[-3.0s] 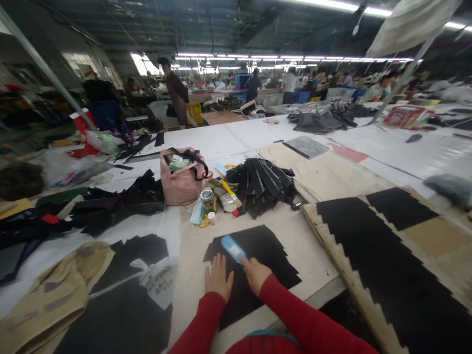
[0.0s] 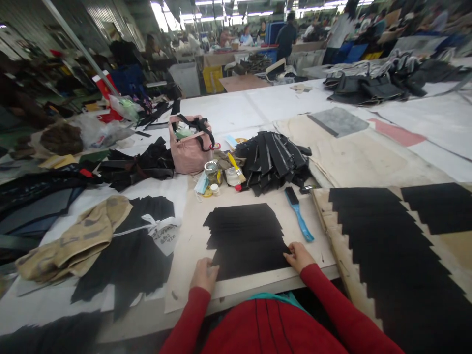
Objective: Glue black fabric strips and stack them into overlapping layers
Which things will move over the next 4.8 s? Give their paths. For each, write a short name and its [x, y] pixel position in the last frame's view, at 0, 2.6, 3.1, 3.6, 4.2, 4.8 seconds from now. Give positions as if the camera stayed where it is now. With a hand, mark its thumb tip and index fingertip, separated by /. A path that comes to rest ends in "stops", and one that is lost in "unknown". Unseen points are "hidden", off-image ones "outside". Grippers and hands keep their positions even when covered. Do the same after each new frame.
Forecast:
black fabric strip: [249, 263] [266, 247] [412, 254] outside outside [471, 239]
right hand: [286, 253]/[289, 251] [293, 250]/[292, 245] outside/[471, 252] outside outside outside

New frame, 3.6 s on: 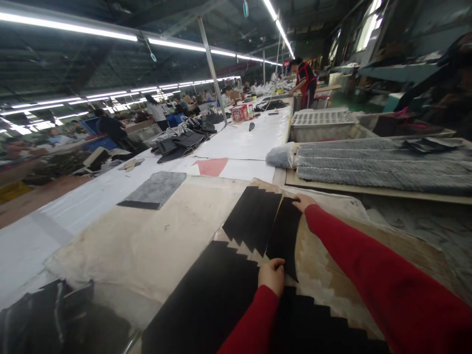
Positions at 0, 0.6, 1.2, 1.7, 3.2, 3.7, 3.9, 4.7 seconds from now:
left hand: [281, 269]/[285, 263] [276, 254]/[280, 250] [265, 312]/[267, 292] unknown
right hand: [293, 203]/[294, 201] [286, 199]/[287, 197] [288, 200]/[290, 194] outside unknown

